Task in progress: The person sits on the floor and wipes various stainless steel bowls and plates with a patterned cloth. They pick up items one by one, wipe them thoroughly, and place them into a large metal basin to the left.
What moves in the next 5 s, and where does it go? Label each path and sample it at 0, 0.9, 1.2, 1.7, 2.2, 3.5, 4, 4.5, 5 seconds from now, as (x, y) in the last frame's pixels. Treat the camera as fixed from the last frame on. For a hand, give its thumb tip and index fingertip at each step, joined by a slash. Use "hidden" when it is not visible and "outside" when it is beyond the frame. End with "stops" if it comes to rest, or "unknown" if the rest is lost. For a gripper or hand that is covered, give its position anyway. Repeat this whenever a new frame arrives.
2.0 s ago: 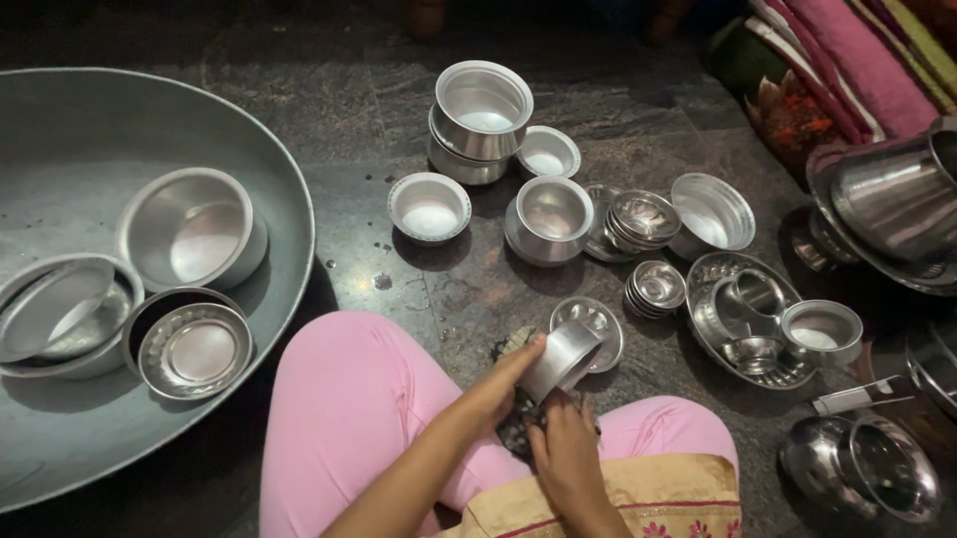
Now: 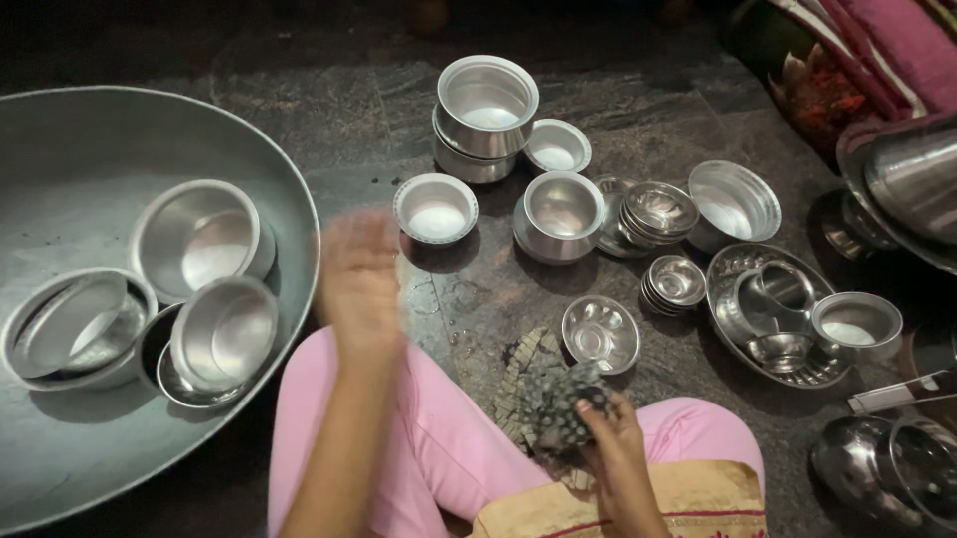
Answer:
shiny embossed steel bowl: (600, 333) (544, 340) (532, 366) (560, 382) (534, 395) (532, 398) (561, 395) (566, 388) (536, 401)
dark patterned cloth: (550, 400) (641, 395) (530, 370) (565, 429) (538, 384) (539, 377) (574, 424) (573, 432) (545, 382)
left hand: (340, 258)/(365, 233) (524, 330)/(530, 315) (529, 380)/(541, 365) (537, 376)/(550, 379) (533, 372)/(545, 372) (539, 376)/(550, 378) (544, 386)/(554, 381) (541, 382)/(555, 387) (538, 379)/(549, 383)
right hand: (585, 412)/(589, 395) (683, 388)/(689, 387) (523, 381)/(532, 342) (602, 342)/(596, 342) (556, 348)/(562, 334) (540, 373)/(558, 349) (594, 355)/(603, 345) (614, 361)/(605, 358) (554, 371)/(567, 352)

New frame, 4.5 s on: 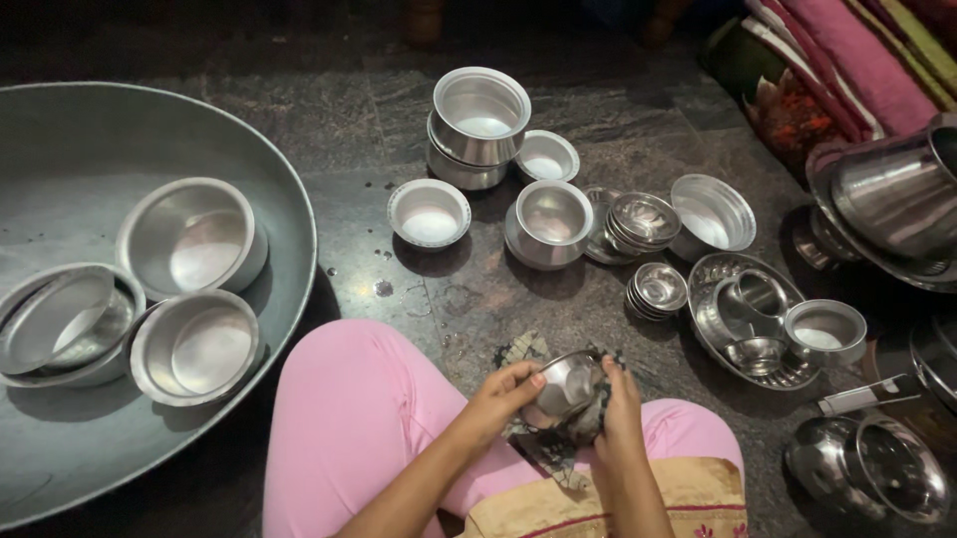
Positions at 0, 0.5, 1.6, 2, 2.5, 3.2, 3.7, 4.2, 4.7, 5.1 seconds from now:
shiny embossed steel bowl: (565, 384) (538, 397) (537, 378) (544, 382) (546, 367) (551, 370) (553, 390) (553, 406) (479, 302) (193, 289)
dark patterned cloth: (571, 427) (546, 378) (547, 366) (575, 412) (614, 381) (544, 359) (554, 400) (556, 402) (558, 407) (531, 407)
left hand: (543, 378)/(556, 383) (538, 376)/(548, 380) (524, 354)/(535, 363) (516, 341)/(544, 355) (510, 339)/(518, 313) (514, 336)/(530, 323) (526, 349)/(542, 342) (548, 360)/(555, 351) (436, 293)/(428, 271) (180, 281)/(118, 290)
right hand: (610, 358)/(601, 356) (555, 367)/(566, 349) (548, 367)/(567, 335) (577, 384)/(594, 364) (615, 362)/(646, 336) (532, 357)/(551, 339) (561, 453)/(547, 414) (569, 414)/(556, 377) (583, 422)/(576, 392) (541, 441)/(536, 416)

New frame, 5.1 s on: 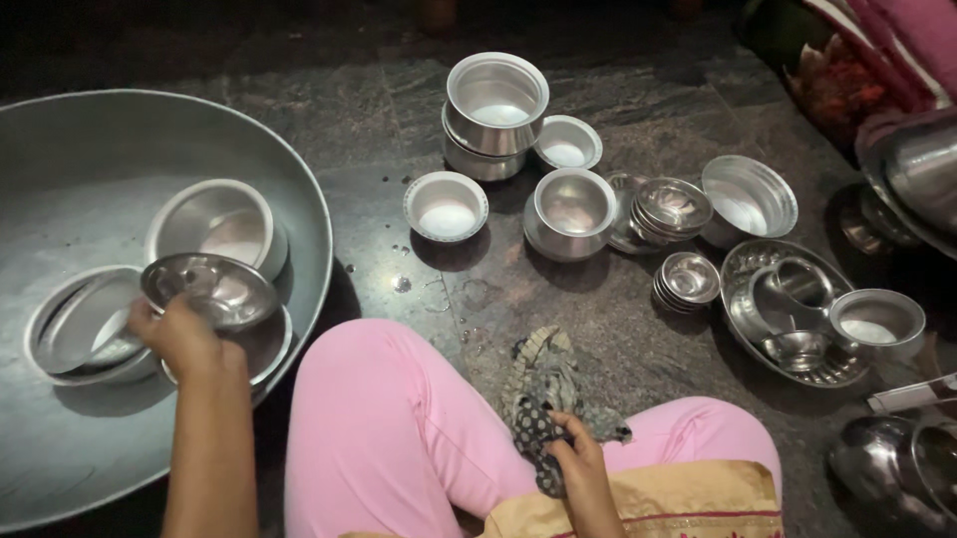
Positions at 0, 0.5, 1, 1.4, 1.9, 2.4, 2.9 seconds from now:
shiny embossed steel bowl: (209, 291) (202, 344) stops
small aluminium bowl with patterned rim: (446, 208) (450, 195) (485, 208) (526, 345) (515, 371) (557, 402) (540, 392)
dark patterned cloth: (544, 411) (548, 405) (560, 374) (605, 378) (532, 358) (578, 423) (543, 365)
left hand: (191, 286)/(135, 294) (482, 232)/(478, 213) (469, 211)/(474, 195) (512, 305)/(533, 327) (496, 320)/(543, 341) (565, 401)/(554, 417) (529, 344)/(552, 367)
right hand: (554, 447)/(550, 420) (558, 442)/(560, 418) (595, 415)/(607, 349) (648, 384)/(656, 350) (511, 408)/(530, 368) (597, 357)/(591, 350) (542, 397)/(549, 363)

